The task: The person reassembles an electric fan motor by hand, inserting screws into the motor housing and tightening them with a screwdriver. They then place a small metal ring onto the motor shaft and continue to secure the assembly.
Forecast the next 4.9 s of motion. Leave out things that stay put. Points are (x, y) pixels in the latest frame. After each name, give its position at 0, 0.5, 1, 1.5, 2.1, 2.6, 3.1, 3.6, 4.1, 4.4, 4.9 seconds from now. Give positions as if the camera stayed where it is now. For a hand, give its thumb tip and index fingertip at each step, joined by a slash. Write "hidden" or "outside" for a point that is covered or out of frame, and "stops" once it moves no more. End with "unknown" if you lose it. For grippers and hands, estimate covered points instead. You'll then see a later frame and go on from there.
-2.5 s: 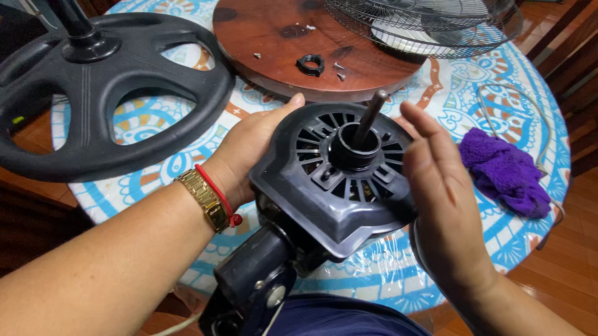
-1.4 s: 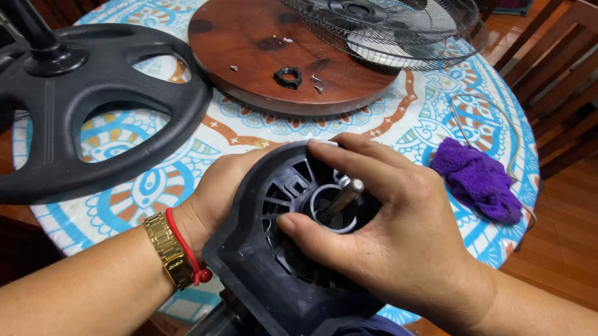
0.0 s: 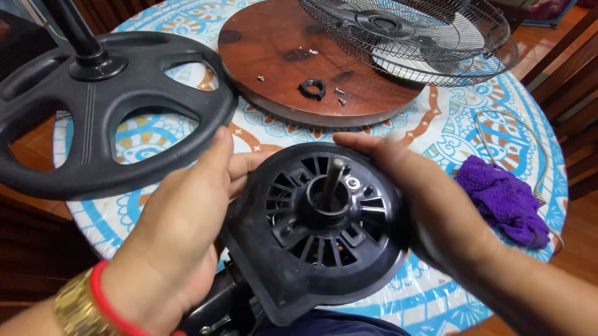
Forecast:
black fan motor housing: (318, 224) (330, 241) (334, 242) (322, 244) (306, 227) (352, 240) (362, 265) (351, 269) (342, 259) (345, 262) (346, 257)
left hand: (219, 138)/(279, 164) (257, 110)/(309, 143) (305, 101)/(321, 139) (285, 127)/(273, 92) (368, 304)/(265, 162) (402, 328)/(295, 184) (377, 192)/(323, 132) (376, 203)/(349, 202) (377, 197)/(349, 198) (380, 196)/(350, 199) (374, 194)/(345, 197)
right hand: (383, 127)/(330, 140) (383, 118)/(315, 163) (405, 133)/(312, 164) (345, 149)/(317, 181) (362, 136)/(300, 180) (446, 171)/(356, 182) (428, 214)/(379, 209) (424, 209)/(373, 200) (415, 189)/(364, 205) (374, 189)/(366, 186) (368, 191)/(342, 198)

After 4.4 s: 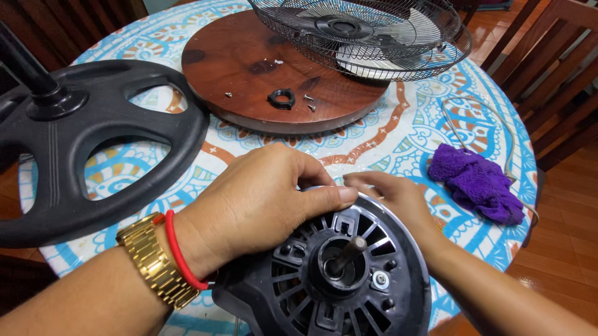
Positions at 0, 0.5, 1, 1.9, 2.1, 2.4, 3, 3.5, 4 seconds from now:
black fan motor housing: (329, 269) (329, 264) (329, 267) (335, 274) (335, 275) (335, 276) (334, 277) (338, 279) (339, 280)
right hand: (355, 189)/(348, 186) (352, 190)/(328, 200) (358, 198)/(345, 205) (361, 236)/(365, 225) (362, 247)/(361, 233) (375, 247)/(357, 232) (371, 243)/(362, 228) (378, 250)/(357, 236) (376, 244)/(364, 227)

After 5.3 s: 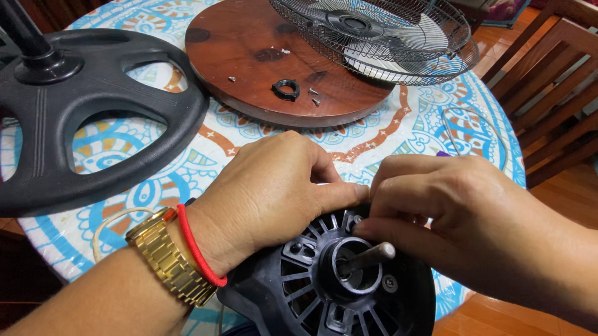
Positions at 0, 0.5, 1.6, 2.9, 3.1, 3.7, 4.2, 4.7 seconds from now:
black fan motor housing: (335, 273) (338, 272) (328, 278) (328, 271) (330, 272) (332, 268) (327, 261) (315, 238)
small silver screw: (356, 220) (358, 227) (371, 210) (358, 228) (357, 229) (355, 225) (353, 209) hidden
left hand: (361, 199)/(327, 203) (361, 199)/(330, 200) (359, 200)/(324, 206) (345, 205)/(340, 203) (343, 207)/(337, 204) (346, 204)/(338, 201) (336, 194)/(329, 191) (316, 170)/(307, 180)
right hand: (373, 237)/(385, 225) (378, 236)/(366, 222) (405, 216)/(396, 198) (373, 246)/(369, 226) (372, 248)/(371, 228) (373, 241)/(371, 228) outside/(352, 213) (301, 247)/(337, 178)

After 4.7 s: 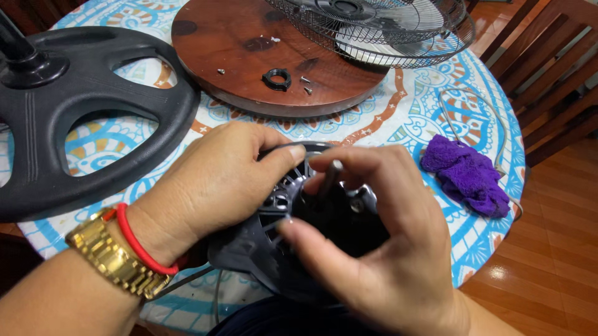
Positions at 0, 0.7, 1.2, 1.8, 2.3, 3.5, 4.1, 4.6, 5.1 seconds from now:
black fan motor housing: (308, 224) (325, 230) (330, 230) (329, 230) (334, 233) stops
small silver screw: hidden hidden (340, 197) (372, 186) (351, 191) hidden hidden (348, 186) (348, 189)
left hand: (307, 154)/(299, 165) (326, 155)/(305, 171) (334, 158)/(307, 176) (332, 155)/(311, 172) (333, 158)/(311, 176) (339, 162)/(312, 180) (334, 159)/(313, 177) (332, 155)/(318, 172) (335, 156)/(318, 170)
right hand: (291, 233)/(324, 161) (337, 239)/(341, 174) (357, 198)/(346, 188) (383, 182)/(385, 181) (355, 177)/(359, 182) (361, 200)/(369, 188) (336, 197)/(348, 189) (368, 187)/(351, 174) (361, 198)/(350, 165)

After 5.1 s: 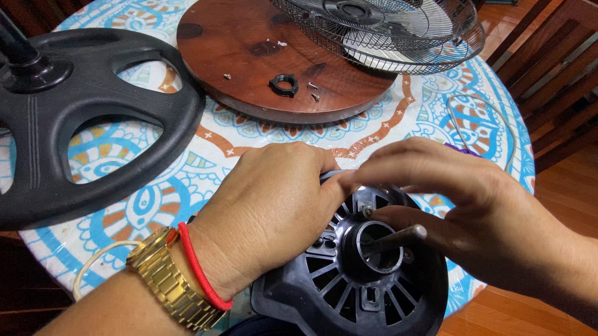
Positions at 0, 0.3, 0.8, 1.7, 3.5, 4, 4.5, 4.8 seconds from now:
black fan motor housing: (355, 259) (353, 260) (352, 252) (352, 239) (349, 234) (353, 225) (341, 227) (333, 227)
small silver screw: (367, 212) (364, 206) (360, 195) (360, 195) hidden (388, 146) hidden hidden
yellow and black screwdriver: (436, 231) (436, 231) (436, 231) (528, 22) hidden (479, 24) (518, 64) (513, 58)
left hand: (356, 178)/(335, 190) (356, 176)/(332, 191) (352, 173)/(326, 190) (350, 164)/(320, 184) (369, 154)/(331, 159) (371, 157)/(330, 161) (358, 164)/(351, 161) (365, 165)/(333, 150)
right hand: (381, 221)/(369, 186) (375, 224)/(374, 209) (419, 185)/(413, 175) outside unknown

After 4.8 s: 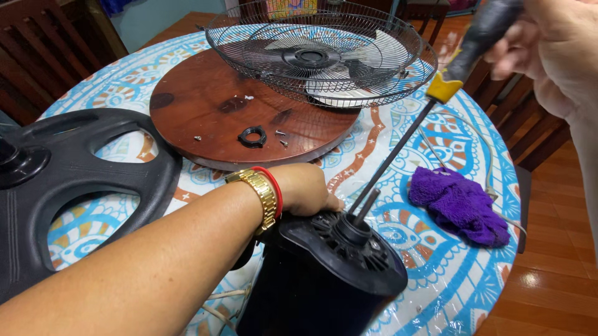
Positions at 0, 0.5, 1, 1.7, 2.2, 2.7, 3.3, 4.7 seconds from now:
black fan motor housing: (322, 275) (305, 274) (294, 286) (278, 298) (254, 286) (264, 305) (250, 308) (246, 311)
yellow and black screwdriver: (430, 106) (409, 128) (404, 167) (400, 202) (380, 207) (390, 236) (393, 253) (395, 256)
left hand: (342, 207)/(311, 195) (338, 218)/(313, 212) (332, 240)/(318, 234) (320, 224)/(313, 222) (313, 330)/(314, 236) outside/(300, 246) outside/(285, 238) outside/(285, 253)
right hand: outside/(492, 24) (450, 47)/(458, 51) (440, 105)/(443, 98) (438, 163)/(438, 157) (421, 175)/(417, 169) (442, 202)/(434, 216) (454, 229)/(449, 240) (455, 232)/(467, 257)

